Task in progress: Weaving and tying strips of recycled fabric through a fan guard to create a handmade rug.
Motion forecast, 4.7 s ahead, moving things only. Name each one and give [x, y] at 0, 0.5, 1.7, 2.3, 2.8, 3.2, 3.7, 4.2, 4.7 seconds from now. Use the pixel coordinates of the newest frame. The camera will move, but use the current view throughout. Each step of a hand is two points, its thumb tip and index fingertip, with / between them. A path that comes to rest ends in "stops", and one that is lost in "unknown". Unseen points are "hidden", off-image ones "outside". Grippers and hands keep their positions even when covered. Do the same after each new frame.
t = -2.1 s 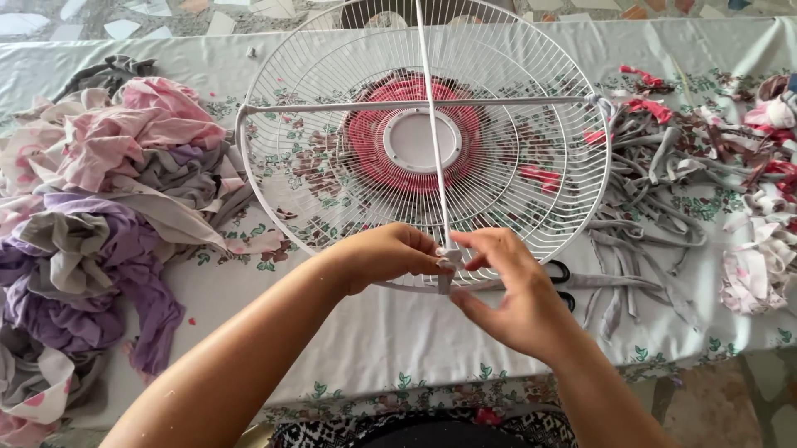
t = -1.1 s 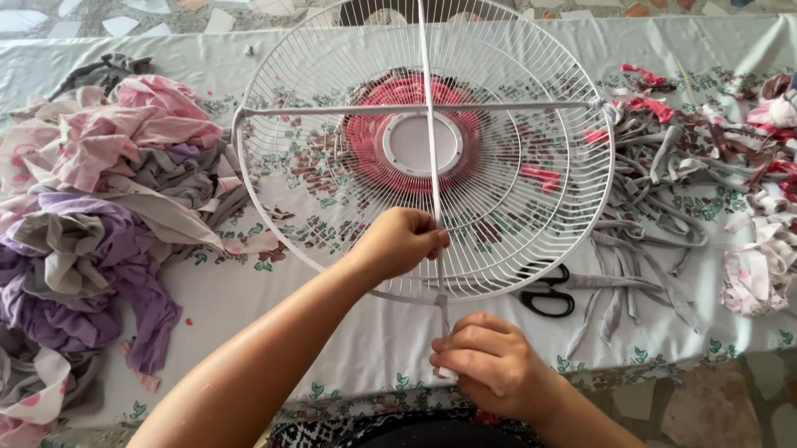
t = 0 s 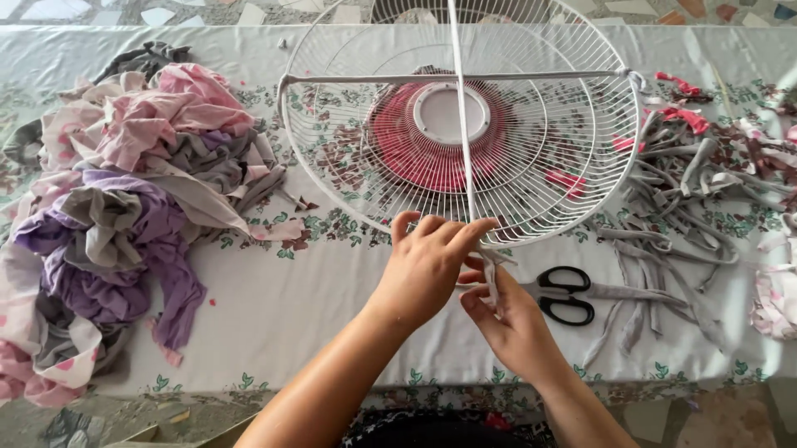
pile of pink, purple and grey fabric strips: [131, 199] [131, 199] [155, 212] [130, 217] [143, 208] [143, 208] [142, 218] [114, 220] [153, 208]
light grey fabric strip: [203, 202] [203, 202] [407, 260] [436, 248] [350, 238] [375, 217] [379, 289] [373, 296] [361, 256]
left hand: [476, 272]/[493, 228] [276, 233]/[245, 213] [313, 227]/[318, 213] [237, 187]/[217, 148] [335, 230]/[350, 198] [324, 227]/[309, 181] [213, 176]/[211, 163] [167, 114]/[158, 79] [390, 250]/[367, 189]
right hand: [463, 301]/[460, 263] [451, 317]/[442, 295] [515, 301]/[507, 286] [636, 285]/[627, 289] [384, 284]/[381, 215] [475, 238]/[473, 197] [408, 289]/[410, 243] [384, 267]/[370, 255] [444, 191]/[435, 204]

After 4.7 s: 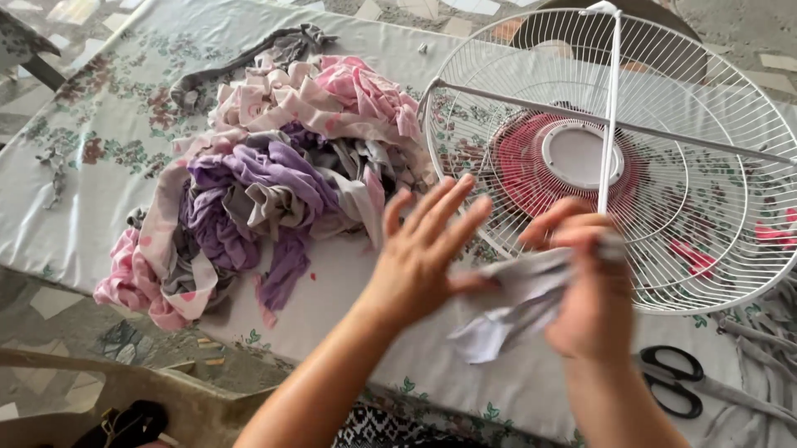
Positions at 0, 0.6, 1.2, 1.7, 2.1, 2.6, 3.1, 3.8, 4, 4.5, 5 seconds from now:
light grey fabric strip: [523, 296] [483, 285] [668, 340] [540, 327] [512, 317] [535, 332] [577, 323] [591, 334] [543, 323] [524, 339] [522, 308]
long grey fabric strip: hidden [380, 229] [418, 240] [521, 313] [499, 306] [514, 327] [539, 334] [552, 342] [527, 322] [540, 317] [510, 287]
left hand: [493, 274]/[491, 208] [371, 199]/[370, 182] [539, 356]/[549, 294] [430, 304]/[448, 279] [436, 285]/[426, 251] [434, 284]/[434, 263] [475, 308]/[453, 303] [458, 313]/[470, 292] [421, 280]/[417, 259] [408, 290]/[423, 268] [436, 289]/[446, 264]
right hand: [587, 234]/[565, 242] [391, 263]/[400, 242] [703, 400]/outside [650, 405]/[650, 368] [605, 375]/[604, 341] [673, 390]/[663, 367] [707, 363]/[708, 343] [701, 391]/[698, 354] [666, 404]/[660, 382] [683, 368]/[657, 330] [604, 346]/[617, 330]

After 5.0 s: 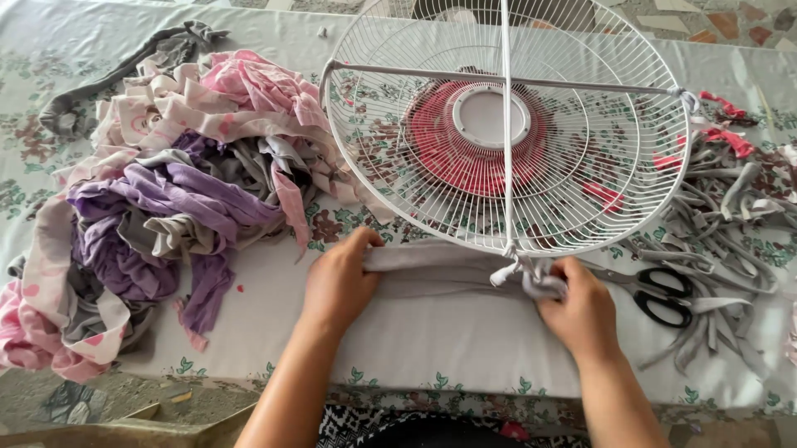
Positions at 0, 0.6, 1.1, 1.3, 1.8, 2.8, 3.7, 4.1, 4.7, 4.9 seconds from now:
pile of pink, purple and grey fabric strips: [174, 184] [174, 184] [174, 184] [174, 184] [174, 184] [174, 184] [174, 184] [174, 184] [174, 184] [178, 164]
light grey fabric strip: [455, 276] [452, 279] [453, 279] [442, 310] [447, 318] [492, 327] [360, 290] stops
long grey fabric strip: [442, 259] [440, 257] [439, 255] [436, 273] [452, 251] [309, 217] stops
grey fabric scrap with black trim: hidden hidden hidden hidden hidden hidden [287, 141] [313, 75] [293, 93] [312, 81]
left hand: [370, 275]/[376, 248] [375, 277]/[378, 253] [372, 277]/[379, 255] [345, 270]/[361, 259] [326, 253]/[323, 215] [374, 317]/[390, 298] [270, 177]/[245, 128] [292, 144]/[259, 83] [232, 173]/[224, 159] [269, 211]/[256, 181]
right hand: [535, 296]/[542, 280] [531, 294]/[541, 277] [532, 299]/[537, 278] [552, 332]/[539, 290] [592, 292]/[598, 268] [613, 331]/[608, 301] [292, 147]/[294, 143] [321, 48]/[319, 51] [285, 120]/[283, 79] [279, 182]/[286, 164]

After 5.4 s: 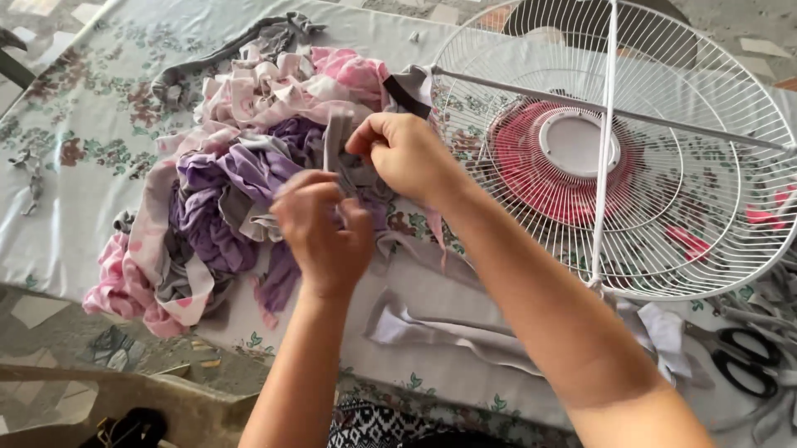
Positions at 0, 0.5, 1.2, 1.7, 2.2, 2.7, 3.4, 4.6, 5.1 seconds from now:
pile of pink, purple and grey fabric strips: [268, 162] [268, 165] [261, 176] [261, 176] [261, 176] [261, 176] [261, 176] [261, 176] [263, 169]
wide light grey fabric strip: hidden hidden [351, 164] [476, 97] [549, 258] [581, 346] [548, 339] [479, 312] [479, 312]
left hand: [351, 205]/[340, 202] [358, 216]/[340, 177] [331, 159]/[336, 143] [415, 223]/[407, 160] [374, 247]/[381, 232] [371, 264]/[370, 259] [449, 275]/[457, 259] [333, 174]/[343, 158] [306, 123]/[304, 109]
right hand: [375, 154]/[352, 156] [383, 173]/[393, 158] [398, 169]/[392, 123] [513, 127]/[479, 93] [699, 304]/[669, 282] [727, 386]/[704, 348] [613, 372]/[607, 347] [432, 250]/[407, 218] [412, 99]/[405, 80]

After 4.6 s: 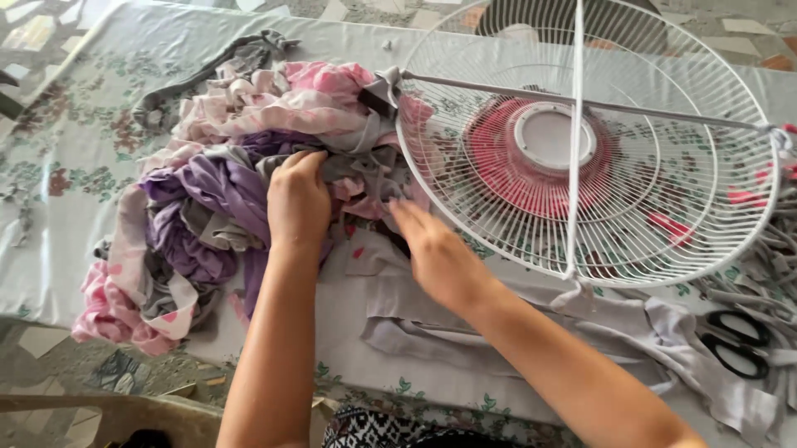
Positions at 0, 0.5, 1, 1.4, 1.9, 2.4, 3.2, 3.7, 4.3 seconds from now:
grey fabric strip with black edge: hidden [332, 88] [372, 110] [449, 92] [364, 121] [375, 112] stops
light grey strip with dark ends: hidden hidden hidden hidden hidden hidden [463, 86] [408, 141] [386, 171]
left hand: [322, 174]/[331, 159] [287, 125]/[284, 111] [337, 148]/[306, 93] [384, 177]/[368, 122] [330, 170]/[314, 152] [294, 112]/[265, 94] [398, 179]/[400, 143] [383, 207]/[388, 197] [331, 175]/[304, 133]
right hand: [419, 243]/[393, 213] [388, 96]/[379, 79] [388, 121]/[371, 102] [498, 51]/[462, 27] [409, 110]/[390, 49] [349, 161]/[325, 154] outside [388, 17]/outside [342, 92]/[341, 93]

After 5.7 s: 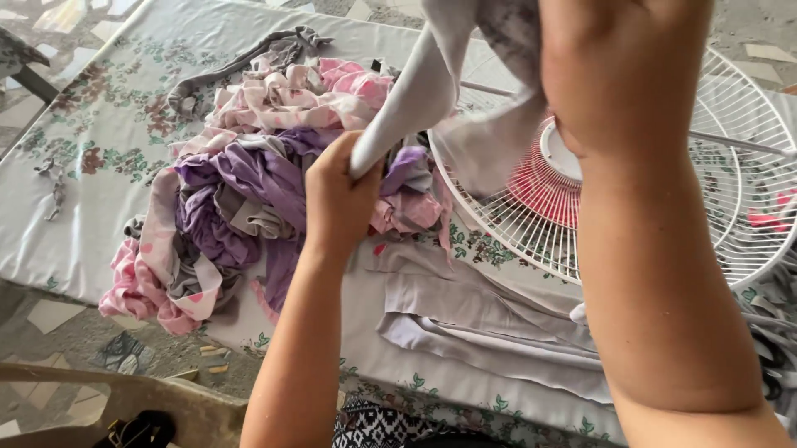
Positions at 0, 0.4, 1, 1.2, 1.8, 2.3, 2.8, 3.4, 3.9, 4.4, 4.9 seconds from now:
pile of pink, purple and grey fabric strips: [264, 174] [264, 174] [264, 174] [264, 174] [283, 171] [281, 171] [278, 171] [276, 171] [275, 157] [282, 162] [282, 162]
light grey strip with black tip: [430, 68] [524, 162] [516, 320] [469, 313] stops
pale grey fabric strip: hidden hidden hidden hidden [289, 152] [275, 201] [293, 202] [315, 109] [553, 185] [553, 303] [588, 324]
left hand: [384, 168]/[384, 143] [383, 252]/[389, 229] [417, 290]/[428, 261] [371, 202]/[378, 183] [367, 244]/[373, 232] [290, 241]/[270, 233] [299, 246]/[301, 236] [357, 243]/[343, 197] [323, 161]/[316, 149] [358, 301]/[346, 302] [411, 224]/[402, 187]

